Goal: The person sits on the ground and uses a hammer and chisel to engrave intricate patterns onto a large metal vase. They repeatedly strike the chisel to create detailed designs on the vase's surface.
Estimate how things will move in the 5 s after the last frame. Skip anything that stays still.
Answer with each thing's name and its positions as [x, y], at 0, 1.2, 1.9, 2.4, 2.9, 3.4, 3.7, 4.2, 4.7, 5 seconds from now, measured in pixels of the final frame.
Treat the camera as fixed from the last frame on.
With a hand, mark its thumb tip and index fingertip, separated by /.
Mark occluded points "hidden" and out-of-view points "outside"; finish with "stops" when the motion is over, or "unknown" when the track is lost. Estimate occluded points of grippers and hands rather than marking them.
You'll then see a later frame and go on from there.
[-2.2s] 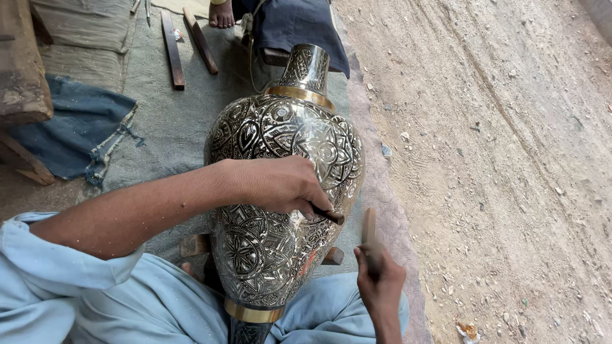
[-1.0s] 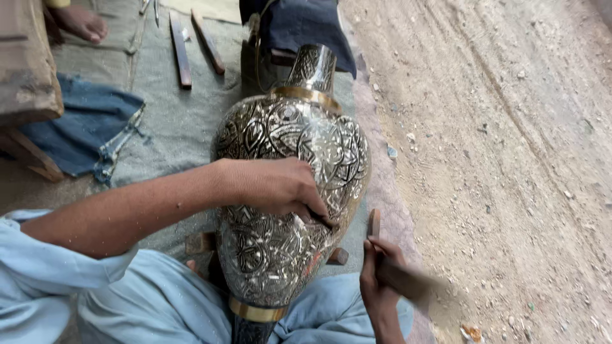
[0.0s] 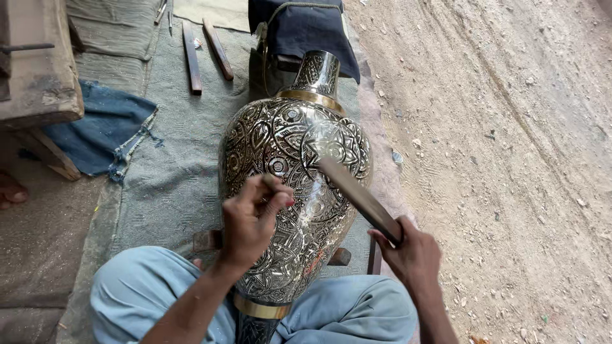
small metal chisel: [274, 186] [270, 233] [274, 234] [277, 235] [280, 240] [285, 227] [289, 230] [327, 187] [372, 204] [370, 203]
long dark wooden striking stick: [363, 203] [351, 213] [308, 221] [340, 217] [365, 227] [313, 268] [331, 258] [368, 218] [388, 216] [468, 240]
left hand: [286, 191]/[282, 184] [287, 213]/[281, 206] [292, 224]/[287, 211] [291, 221]/[286, 216] [299, 221]/[293, 214] [303, 220]/[291, 214] [310, 231]/[300, 217] [335, 196]/[331, 188] [363, 219]/[381, 200] [360, 218]/[374, 199]
right hand: [374, 236]/[395, 237] [403, 211]/[405, 216] [380, 214]/[368, 202] [416, 220]/[404, 219] [419, 233]/[404, 214] [394, 254]/[382, 226] [398, 247]/[382, 221] [347, 269]/[359, 271] [368, 260]/[374, 267] [395, 270]/[395, 273]

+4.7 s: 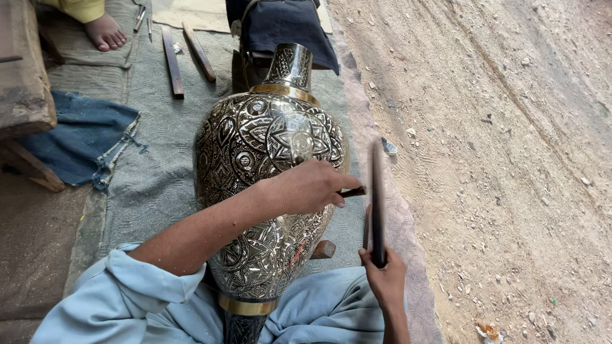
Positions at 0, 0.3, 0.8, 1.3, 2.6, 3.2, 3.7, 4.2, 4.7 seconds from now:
small metal chisel: [350, 193] [348, 192] [344, 200] [349, 198] [348, 205] [347, 207] [346, 212] [343, 209] [343, 214]
long dark wooden striking stick: [377, 205] [453, 221] [372, 219] [469, 239] [386, 224] [391, 235] [371, 229] [414, 240] [375, 231]
left hand: [343, 209]/[358, 188] [339, 209]/[352, 188] [333, 216]/[342, 198] [339, 213]/[348, 195] [335, 218]/[342, 204] [333, 220]/[344, 208] [330, 223]/[343, 210] [327, 222]/[343, 211] [324, 223]/[337, 213]
right hand: [360, 252]/[367, 258] [382, 258]/[383, 262] [368, 263]/[375, 263] [397, 257]/[397, 263] [363, 266]/[366, 264] [359, 269]/[361, 267] stops

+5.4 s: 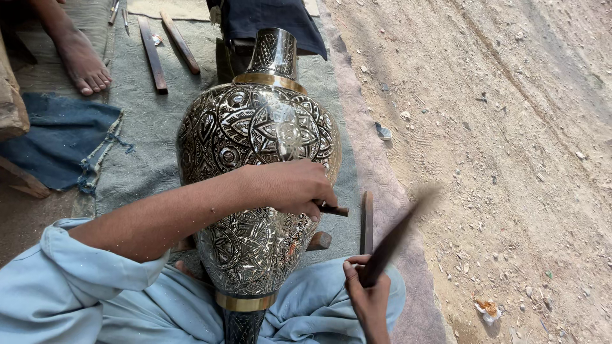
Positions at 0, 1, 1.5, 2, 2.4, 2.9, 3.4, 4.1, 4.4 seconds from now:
large engraved metal vase: [257, 182] [257, 182] [257, 182] [257, 182] [257, 182] [257, 182] [257, 182] [263, 192] [271, 191]
small metal chisel: [332, 209] [330, 218] [327, 217] [324, 221] [322, 225] [320, 226] [208, 96] hidden hidden
long dark wooden striking stick: [395, 241] [379, 244] [361, 230] [404, 264] [398, 262] [354, 277] [391, 230] [382, 129] [391, 125]
left hand: [313, 220]/[324, 210] [311, 224]/[319, 219] [309, 226]/[320, 220] [307, 228]/[316, 223] [304, 233]/[316, 226] [301, 231]/[314, 229] [215, 115]/[221, 105] [199, 172]/[220, 175] [215, 177]/[233, 178]
right hand: [346, 266]/[350, 264] [342, 266]/[345, 266] [338, 265]/[341, 265] [336, 269]/[339, 267] [334, 268]/[338, 267] [336, 268]/[342, 267] [352, 260]/[356, 256] [355, 148]/[357, 157] [353, 150]/[354, 159]

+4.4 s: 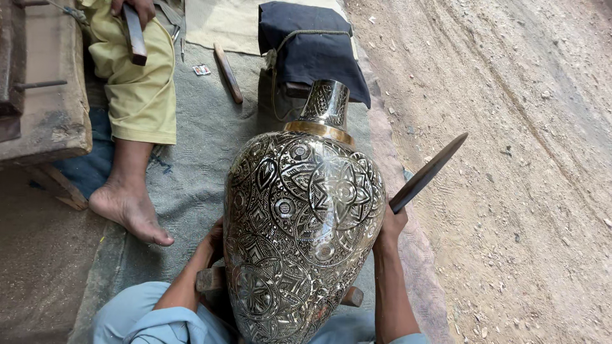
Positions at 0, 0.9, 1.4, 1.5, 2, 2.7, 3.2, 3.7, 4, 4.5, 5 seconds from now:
small metal chisel: hidden [207, 224] [141, 258] [177, 241] [328, 167] [343, 166] [344, 169] [340, 170] [338, 172] [336, 176] [338, 177]
long dark wooden striking stick: [426, 175] [406, 182] [494, 262] [539, 252] [581, 207] [431, 118] [396, 147] [427, 155] [394, 150] [532, 133] [387, 169]
left hand: [241, 206]/[258, 208] [218, 206]/[222, 215] [139, 269]/[138, 250] [183, 252]/[185, 234] [337, 179]/[334, 160] [345, 185]/[346, 164] [347, 187]/[349, 167] [344, 185]/[349, 167] [342, 188]/[344, 173] [342, 191]/[338, 178] [343, 190]/[345, 173]
right hand: [383, 194]/[382, 202] [375, 205]/[372, 203] [459, 293]/[470, 269] [453, 293]/[464, 263] [482, 238]/[478, 245] [426, 197]/[421, 182] [416, 204]/[416, 196] [421, 208]/[419, 194] [418, 207]/[417, 196] [461, 185]/[465, 186] [420, 195]/[424, 183]

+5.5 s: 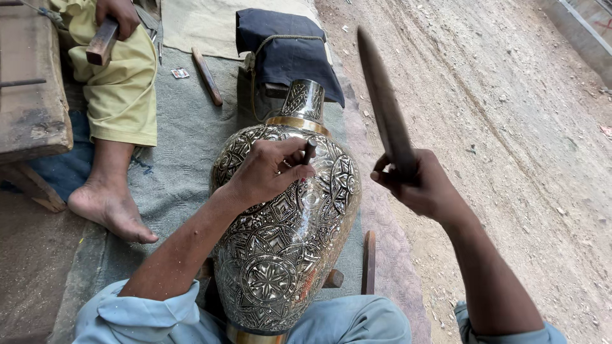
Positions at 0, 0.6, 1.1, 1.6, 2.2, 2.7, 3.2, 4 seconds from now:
long dark wooden striking stick: [386, 113] [401, 100] [377, 116] [349, 135] [367, 130] [356, 138] [351, 150] [359, 148]
right hand: [384, 181]/[381, 174] [389, 178]/[385, 166] [405, 157]/[412, 145] [376, 174]/[380, 172] [383, 180]/[382, 172] [402, 180]/[392, 169] [389, 171]/[388, 164] [393, 177]/[387, 167]

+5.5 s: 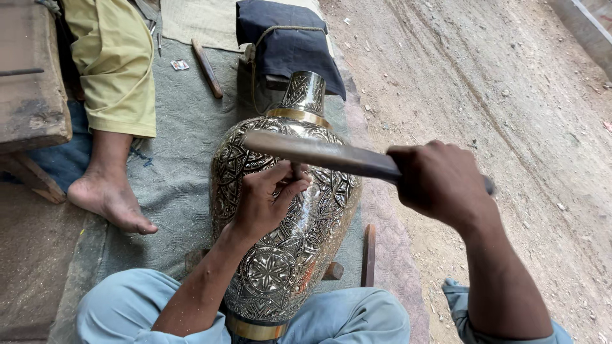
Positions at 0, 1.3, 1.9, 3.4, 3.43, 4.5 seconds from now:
small metal chisel: [297, 173] [296, 177] [292, 182] [286, 204] [286, 204] [284, 222]
long dark wooden striking stick: [359, 162] [351, 166] [338, 160] [334, 184] [330, 182] [387, 212]
left hand: [305, 181]/[304, 172] [305, 186]/[304, 177] [304, 189]/[303, 181] [306, 196]/[305, 187] [306, 197]/[304, 188] [299, 205]/[300, 200]
right hand: [387, 174]/[376, 168] [386, 185]/[378, 174] [385, 192]/[379, 189] [393, 196]/[382, 194] [396, 196]/[385, 196] [405, 211]/[395, 209]

